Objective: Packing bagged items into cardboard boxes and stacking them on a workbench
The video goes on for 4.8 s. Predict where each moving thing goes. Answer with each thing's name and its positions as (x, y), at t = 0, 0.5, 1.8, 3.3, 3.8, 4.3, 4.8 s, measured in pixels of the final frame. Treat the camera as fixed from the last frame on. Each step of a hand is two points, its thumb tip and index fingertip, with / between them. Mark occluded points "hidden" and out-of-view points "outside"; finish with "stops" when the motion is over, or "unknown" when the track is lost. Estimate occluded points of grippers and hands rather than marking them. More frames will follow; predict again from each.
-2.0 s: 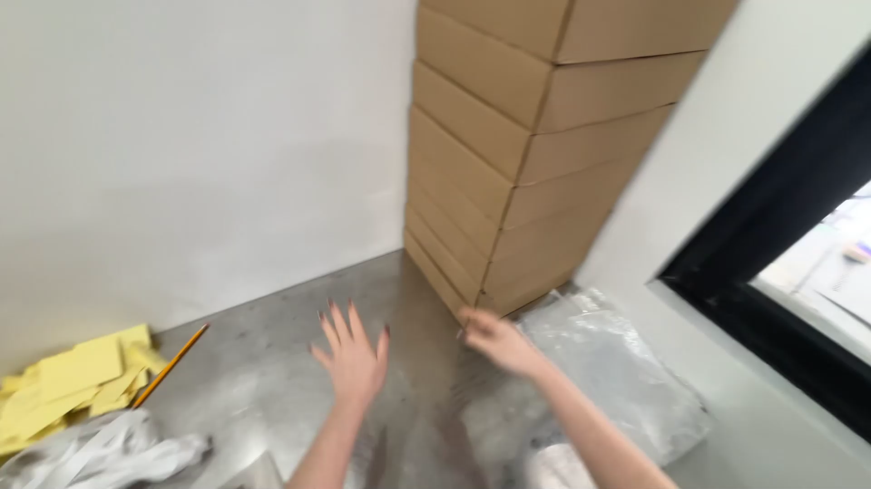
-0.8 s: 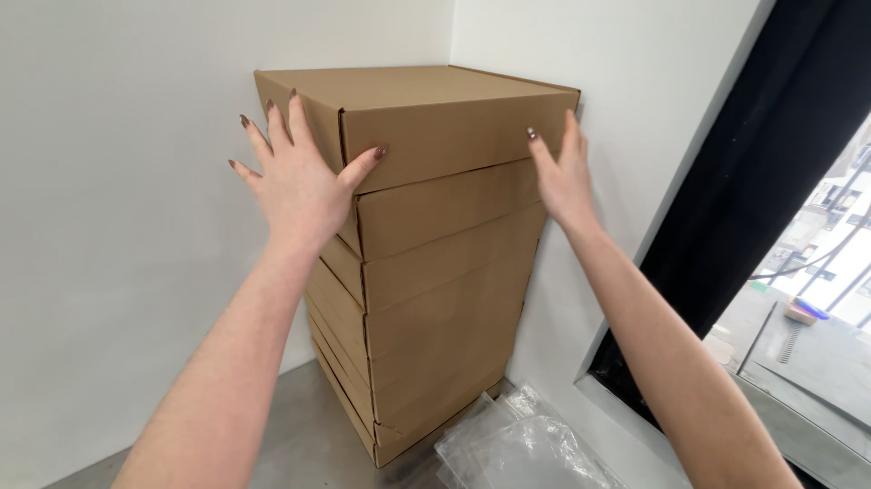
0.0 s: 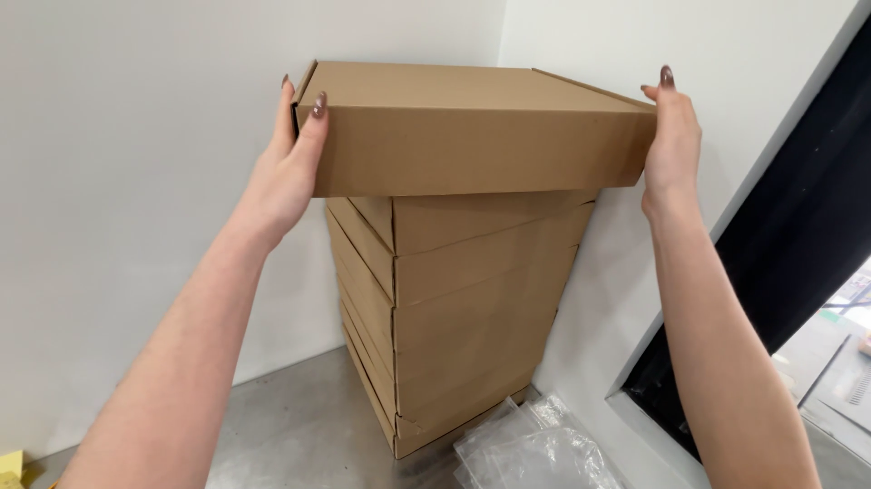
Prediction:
brown cardboard mailer box: (470, 122) (463, 119) outside outside outside outside outside
left hand: (320, 100)/(286, 80) (311, 88)/(294, 62) unknown
right hand: (668, 74)/(638, 88) (611, 96)/(614, 103) outside outside outside outside outside

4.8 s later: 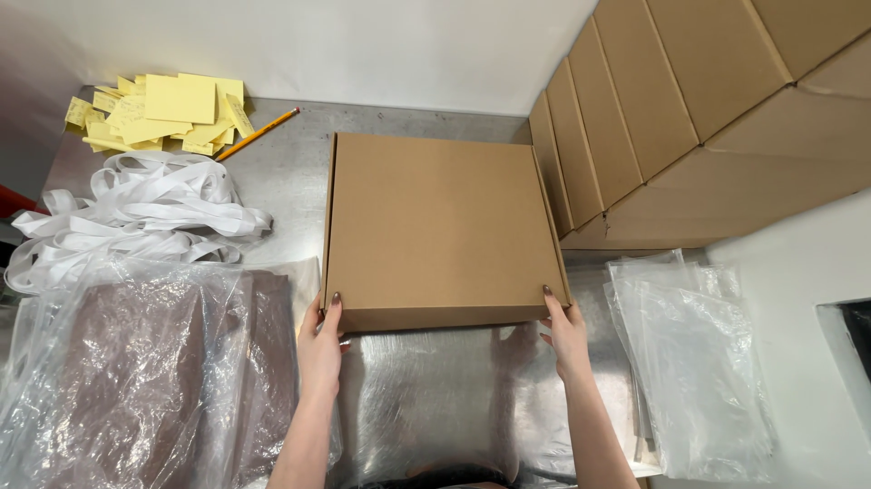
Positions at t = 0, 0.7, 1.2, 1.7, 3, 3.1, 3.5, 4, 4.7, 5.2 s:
brown cardboard mailer box: (442, 228) (441, 219) (455, 174) (448, 158) (445, 150) stops
mauve garment in clear plastic bag: (136, 378) (136, 378) (136, 378) (136, 378) (174, 403) (178, 403) (218, 430) (208, 434) (420, 229) (433, 231)
left hand: (340, 294)/(323, 293) (310, 239)/(313, 267) (365, 96)/(261, 45) (376, 96)/(325, 57) outside outside outside outside (318, 243)/(318, 270) (370, 242)/(342, 207)
right hand: (545, 286)/(558, 292) (641, 254)/(606, 261) (572, 120)/(674, 89) (532, 88)/(592, 41) (181, 322)/(214, 313) (180, 324)/(192, 319) (268, 367)/(267, 369) (223, 368)/(236, 369) (490, 226)/(489, 223) (501, 233)/(530, 205)

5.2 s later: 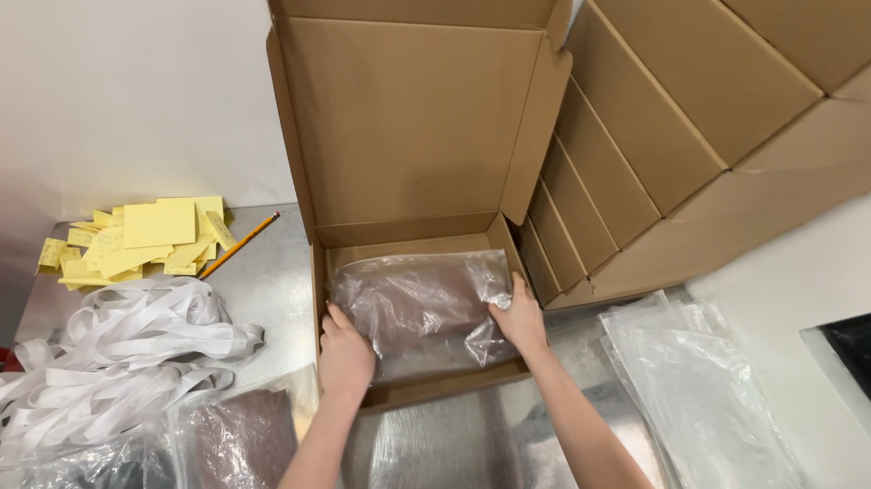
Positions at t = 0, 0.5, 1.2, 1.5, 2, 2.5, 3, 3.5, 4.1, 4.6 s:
brown cardboard mailer box: (415, 224) (415, 224) (412, 221) (422, 247) (435, 317) (425, 322) (424, 307) (425, 236) (414, 224) (415, 218)
mauve garment in clear plastic bag: (422, 312) (432, 324) (421, 331) (421, 331) hidden hidden hidden hidden hidden hidden
left hand: (361, 341)/(329, 311) (379, 290)/(366, 272) (289, 160)/(286, 179) (298, 249)/(304, 260) (320, 433)/(293, 378) (336, 485)/(347, 414) (300, 443)/(306, 371) (262, 222)/(261, 206) (259, 181)/(269, 197) (254, 177)/(258, 164)
right hand: (489, 308)/(511, 276) (482, 273)/(495, 239) (544, 135)/(547, 148) (563, 205)/(562, 223) (602, 381)/(616, 328) (567, 415)/(551, 369) (612, 372)/(577, 329) (607, 216)/(584, 194) (596, 184)/(575, 176) (605, 175)/(569, 178)

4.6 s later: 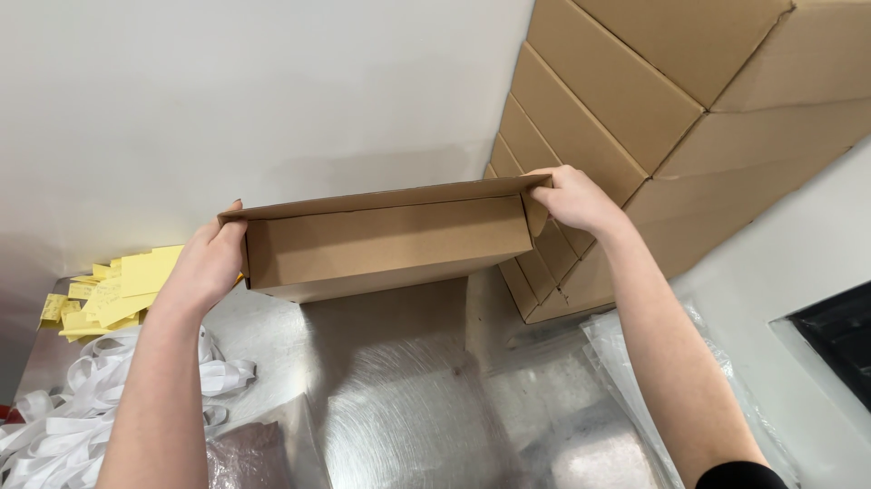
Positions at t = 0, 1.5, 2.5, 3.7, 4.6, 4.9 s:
brown cardboard mailer box: (388, 244) (384, 240) (402, 313) (413, 275) (413, 266) (413, 266)
brown cardboard mailer box: (721, 52) (721, 52) (721, 52) (721, 52) outside outside
left hand: (234, 219)/(240, 208) (299, 213)/(274, 202) (354, 401)/(307, 368) (381, 360)/(341, 310) outside outside
right hand: (542, 193)/(515, 198) (452, 201)/(475, 181) (490, 336)/(518, 309) (434, 325)/(458, 290) outside outside

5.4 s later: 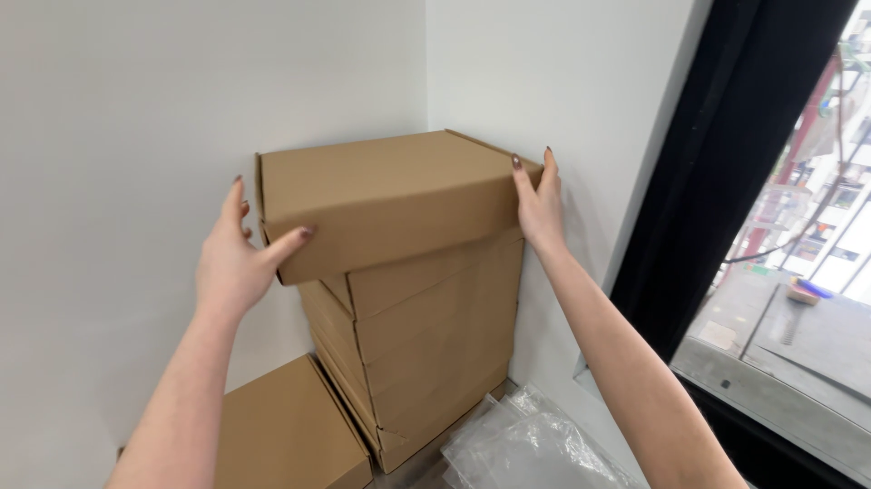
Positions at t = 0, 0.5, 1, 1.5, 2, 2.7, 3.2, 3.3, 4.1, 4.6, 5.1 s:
brown cardboard mailer box: (395, 197) (398, 202) (414, 317) outside outside outside outside outside outside outside outside
left hand: (312, 237)/(238, 187) (263, 217)/(237, 198) outside/(138, 475) unknown
right hand: (517, 158)/(548, 154) (502, 175)/(521, 171) (619, 333)/(617, 312) outside outside outside outside outside outside outside outside

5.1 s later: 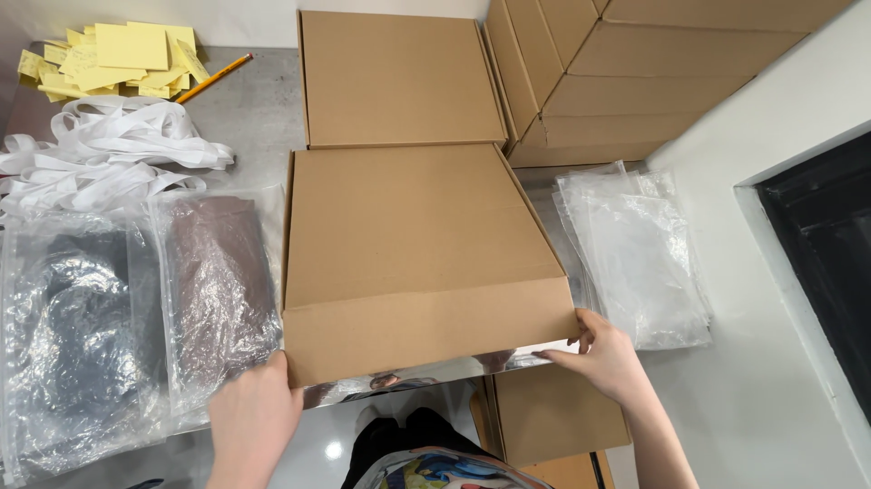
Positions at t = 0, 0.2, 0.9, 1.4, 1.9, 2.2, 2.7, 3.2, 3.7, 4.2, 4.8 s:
brown cardboard mailer box: (419, 258) (417, 260) (420, 235) (406, 209) (403, 162) (412, 161) (408, 166) (396, 153) stops
mauve garment in clear plastic bag: (220, 285) (220, 285) (220, 285) (220, 285) (220, 285) (220, 285) (220, 285) (220, 285) (214, 311) (160, 313) (401, 252)
left hand: (287, 388)/(274, 390) (263, 382)/(257, 401) (288, 258)/(190, 215) (257, 181)/(260, 211) (265, 72)/(261, 66) (323, 132)/(285, 110) (242, 197)/(230, 191) (197, 423)/(212, 429) (210, 392)/(229, 391) (168, 437)/(174, 437) (316, 248)/(321, 261)
right hand: (543, 353)/(569, 341) (598, 345)/(588, 341) (659, 180)/(692, 192) (555, 193)/(599, 164) (529, 90)/(549, 78) (497, 113)/(527, 87) (460, 122)/(488, 87) (179, 220)/(181, 178) (176, 231)/(207, 225) (126, 208)/(155, 198) (471, 215)/(485, 223)

